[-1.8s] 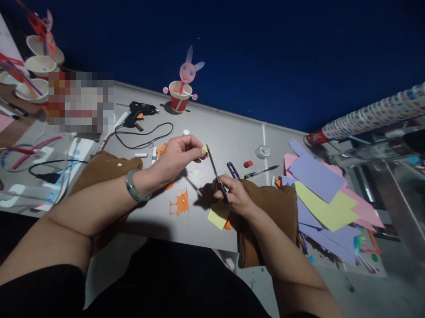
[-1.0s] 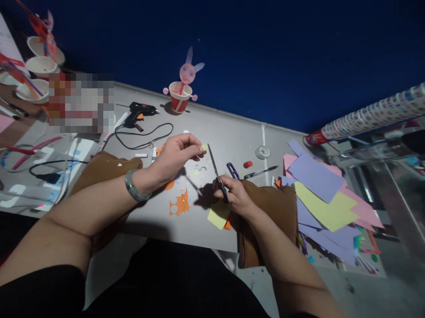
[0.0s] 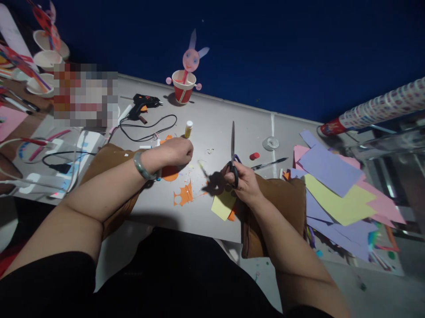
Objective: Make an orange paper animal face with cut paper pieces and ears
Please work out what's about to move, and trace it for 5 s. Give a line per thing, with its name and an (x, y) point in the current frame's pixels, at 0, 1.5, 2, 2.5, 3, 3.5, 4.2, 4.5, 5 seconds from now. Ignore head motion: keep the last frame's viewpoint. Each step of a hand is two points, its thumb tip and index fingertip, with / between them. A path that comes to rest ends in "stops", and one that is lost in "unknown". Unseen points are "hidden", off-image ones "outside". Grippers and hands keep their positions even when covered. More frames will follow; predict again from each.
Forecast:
black-handled scissors: (233, 157) (230, 156) (224, 160) (227, 159) (227, 160) (231, 161) (225, 165) stops
small yellow paper piece: (201, 164) (221, 167) (220, 169) (223, 168) (223, 167) (219, 147) stops
left hand: (186, 159)/(188, 161) (216, 168)/(215, 167) (215, 170)/(218, 168) (220, 169)/(219, 166) (219, 169)/(220, 167) (220, 147)/(213, 150) (221, 146)/(211, 146) (221, 147)/(212, 149) (221, 147)/(212, 149)
right hand: (220, 171)/(229, 178) (221, 166)/(229, 172) (224, 171)/(229, 174) (224, 170)/(231, 174) (222, 171)/(231, 175) (221, 180)/(222, 174) (220, 183)/(220, 181) (216, 185)/(219, 183) (215, 183)/(220, 183)

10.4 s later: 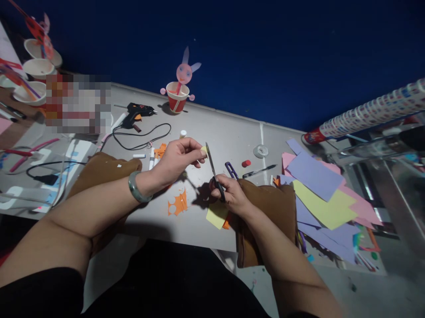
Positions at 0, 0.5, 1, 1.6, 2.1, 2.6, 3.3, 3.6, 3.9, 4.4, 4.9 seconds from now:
small yellow paper piece: (204, 151) (204, 150) (208, 155) (209, 159) (208, 159) (208, 159) stops
left hand: (207, 152)/(202, 153) (207, 150)/(202, 153) (210, 157)/(206, 160) (212, 160)/(207, 163) (213, 161)/(206, 163) (211, 161)/(206, 162) stops

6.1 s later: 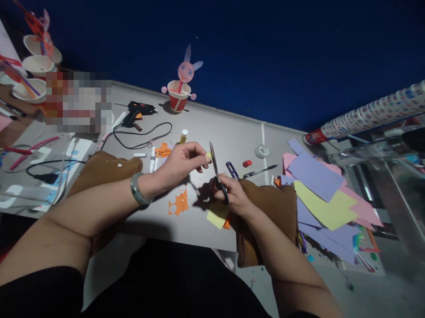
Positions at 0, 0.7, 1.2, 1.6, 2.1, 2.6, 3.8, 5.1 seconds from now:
left hand: (212, 158)/(205, 160) (210, 155)/(204, 158) (210, 154)/(204, 157) (212, 156)/(205, 158) (210, 154)/(204, 156) (206, 148)/(203, 154) (208, 151)/(202, 154) (206, 149)/(201, 151)

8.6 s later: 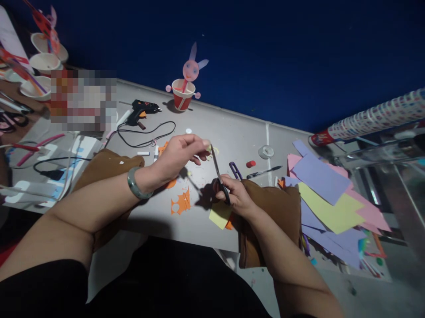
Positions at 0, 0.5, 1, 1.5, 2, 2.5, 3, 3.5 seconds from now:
left hand: (210, 138)/(208, 149) (211, 150)/(208, 153) (212, 154)/(209, 156) (212, 154)/(209, 156) (210, 154)/(208, 155) stops

